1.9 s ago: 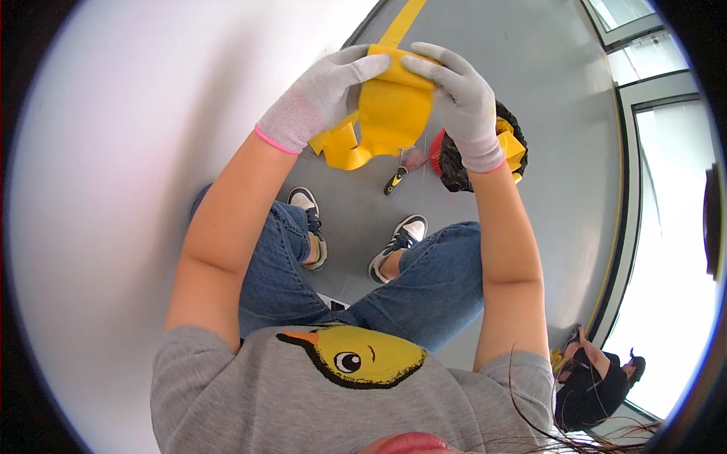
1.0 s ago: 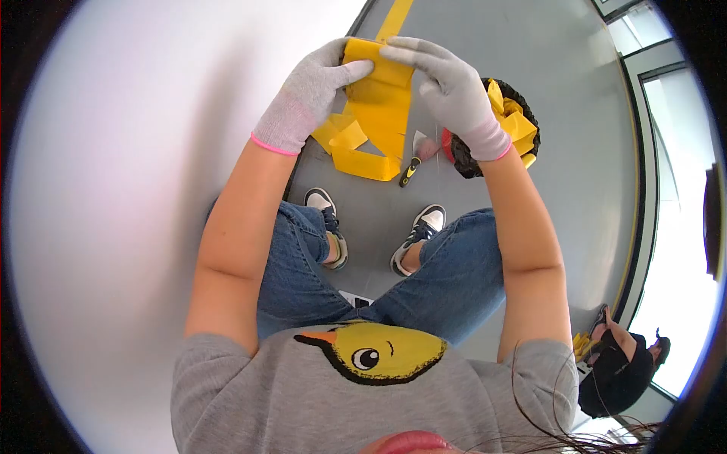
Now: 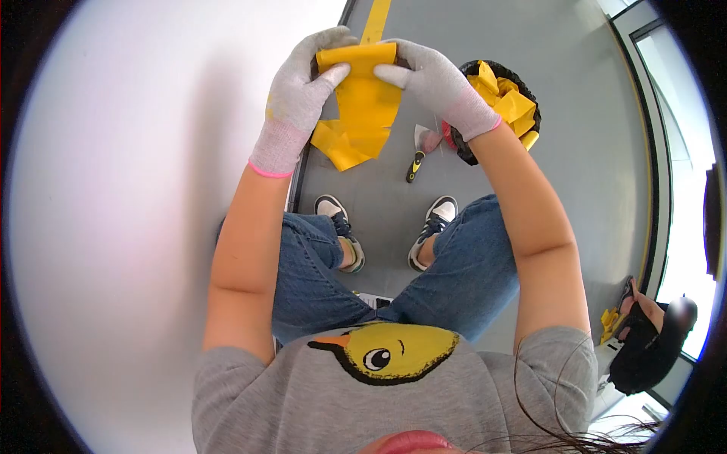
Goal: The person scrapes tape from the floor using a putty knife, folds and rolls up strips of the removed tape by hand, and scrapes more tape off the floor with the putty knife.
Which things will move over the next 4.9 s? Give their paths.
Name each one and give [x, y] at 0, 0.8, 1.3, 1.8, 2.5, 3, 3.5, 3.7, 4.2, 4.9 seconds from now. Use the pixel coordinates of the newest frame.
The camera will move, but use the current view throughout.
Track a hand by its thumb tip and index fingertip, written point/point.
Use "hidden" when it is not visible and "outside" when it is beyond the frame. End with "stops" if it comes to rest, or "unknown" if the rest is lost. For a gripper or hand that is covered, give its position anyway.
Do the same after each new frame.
rolled strip of yellow tape: [359, 64] [366, 55] [358, 59] [358, 60] [359, 55] [353, 53] [348, 53] [362, 60] [346, 61] [345, 54]
left hand: [346, 70]/[344, 35] [351, 66]/[352, 42] [346, 67]/[342, 42] [348, 67]/[346, 44] [348, 70]/[345, 43] [341, 61]/[330, 37] [333, 58]/[317, 26] [340, 69]/[355, 50] [333, 66]/[328, 34] [336, 64]/[332, 35]
right hand: [379, 70]/[376, 53] [384, 58]/[367, 42] [393, 47]/[374, 35] [386, 58]/[364, 41] [384, 66]/[370, 49] [410, 41]/[383, 22] [375, 61]/[367, 33] [391, 54]/[372, 41] [372, 68]/[365, 48] [375, 62]/[367, 41]

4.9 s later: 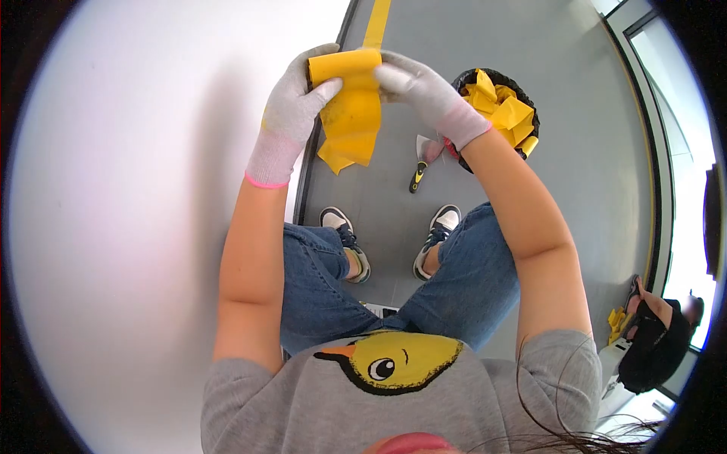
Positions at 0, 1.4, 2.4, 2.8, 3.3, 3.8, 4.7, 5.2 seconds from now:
rolled strip of yellow tape: [346, 69] [363, 62] [359, 74] [347, 71] [334, 56] [352, 119] [354, 113] [360, 111]
left hand: [338, 79]/[333, 51] [352, 87]/[354, 60] [335, 82]/[352, 61] [334, 79]/[331, 55] [311, 64]/[340, 56] [338, 88]/[350, 78] [337, 90]/[347, 86] [354, 111]/[338, 101]
right hand: [375, 76]/[366, 55] [383, 65]/[374, 46] [392, 66]/[370, 52] [369, 87]/[353, 61] [359, 101]/[333, 80] [381, 110]/[344, 90] [377, 104]/[348, 76] [392, 112]/[370, 78]

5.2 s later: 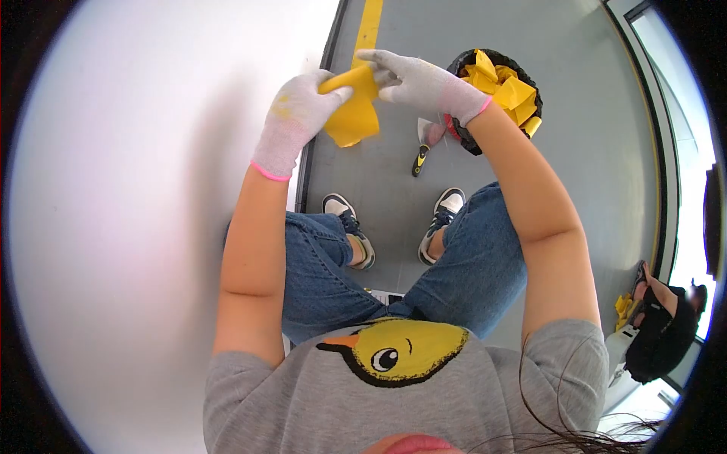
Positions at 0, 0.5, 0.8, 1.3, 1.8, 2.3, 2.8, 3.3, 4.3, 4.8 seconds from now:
rolled strip of yellow tape: [356, 91] [338, 104] [322, 99] [362, 59] [356, 54] [350, 57] [341, 71] [359, 86] [356, 84] [344, 96]
left hand: [349, 90]/[333, 82] [330, 77]/[319, 66] [318, 72]/[321, 62] [343, 78]/[338, 58] [325, 69]/[327, 47] [339, 69]/[335, 33] [332, 80]/[332, 51] [366, 106]/[354, 73] [352, 93]/[348, 90] [333, 95]/[338, 80]
right hand: [388, 91]/[364, 57] [354, 101]/[343, 59] [335, 116]/[328, 73] [365, 65]/[368, 52] [365, 65]/[358, 46] [374, 63]/[347, 41] [384, 60]/[363, 33] [379, 77]/[363, 67] [358, 107]/[359, 87] [350, 111]/[350, 81]

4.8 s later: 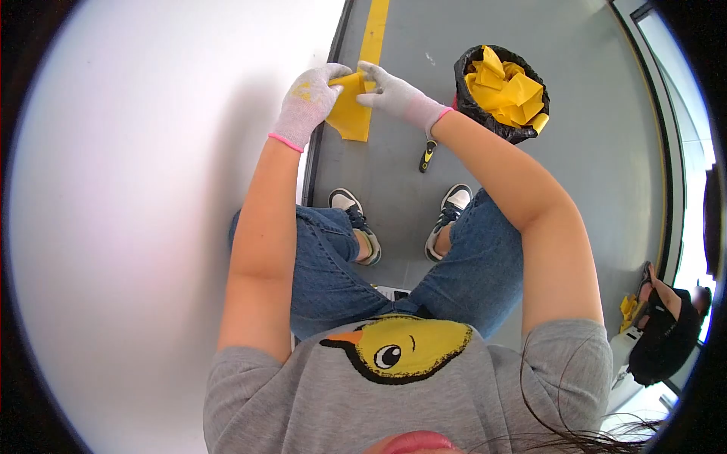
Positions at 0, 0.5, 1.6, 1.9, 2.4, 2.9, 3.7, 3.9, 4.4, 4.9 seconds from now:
rolled strip of yellow tape: [351, 89] [356, 92] [352, 119] [340, 111] [357, 123] [352, 139] [354, 132] [354, 125] stops
left hand: [340, 87]/[346, 73] [347, 78]/[344, 57] [342, 107]/[348, 102] [338, 99]/[341, 102] [343, 118]/[346, 120] [334, 136]/[338, 140] [332, 134]/[330, 131] [344, 139]/[343, 126] [347, 137]/[340, 117] [339, 148]/[336, 136]
right hand: [358, 103]/[358, 74] [367, 104]/[367, 72] [364, 112]/[370, 99] [351, 123]/[349, 87] [365, 115]/[367, 114] [357, 139]/[360, 140] [359, 130]/[365, 126] [362, 124]/[371, 117] [366, 136]/[370, 122] [368, 151]/[362, 146]

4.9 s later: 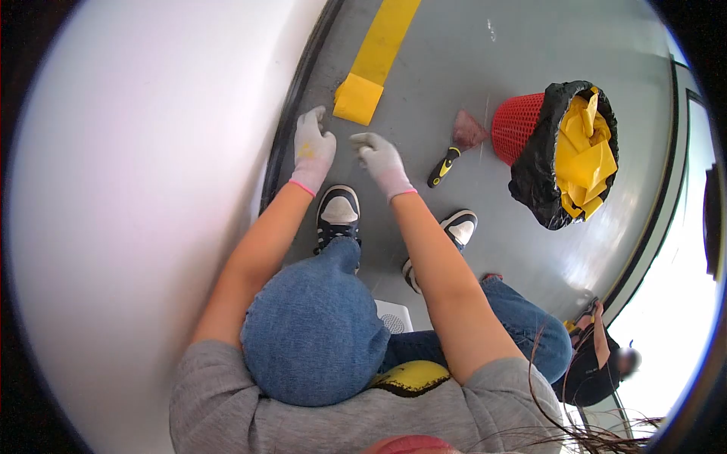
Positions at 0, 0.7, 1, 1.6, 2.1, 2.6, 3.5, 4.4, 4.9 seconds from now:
putty knife with black and yellow handle: [457, 150] [456, 150] [456, 145] [394, 196] [379, 186] [379, 134] [365, 137] [320, 130] [316, 198]
left hand: [324, 133]/[323, 111] [331, 159]/[332, 141] [339, 165]/[344, 146] unknown
right hand: [368, 146]/[360, 133] [434, 170]/[457, 173] [437, 164]/[451, 164] [389, 208]/[389, 211] [372, 199]/[373, 204] [384, 138]/[378, 141] [371, 137]/[364, 139] [322, 123]/[315, 128] [307, 211]/[310, 213]

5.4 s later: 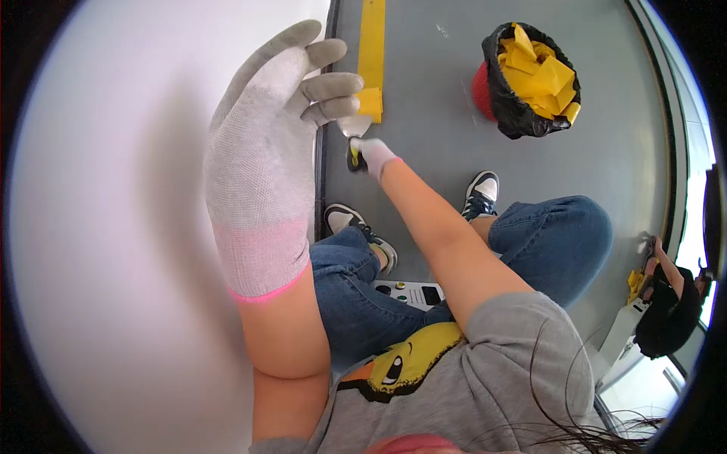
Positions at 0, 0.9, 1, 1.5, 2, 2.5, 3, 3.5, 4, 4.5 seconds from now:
putty knife with black and yellow handle: [354, 140] [380, 122] [383, 120] [402, 170] [397, 163] [367, 143] [387, 116] [397, 185] [382, 125] [355, 156]
left hand: [283, 54]/[310, 37] [292, 50]/[317, 38] [291, 51]/[315, 39] [299, 51]/[325, 40] [297, 50]/[323, 37] [305, 48]/[327, 39] [314, 49]/[335, 39] [332, 54]/[355, 43] [284, 42]/[321, 28] [285, 43]/[319, 29]
right hand: [350, 146]/[350, 153] [379, 116]/[375, 122] [385, 124]/[379, 128] [404, 178]/[402, 181] [395, 170]/[393, 174] [362, 145]/[360, 148] [396, 114]/[388, 116] [394, 198]/[394, 190] [376, 140]/[373, 140] [348, 167]/[346, 170]

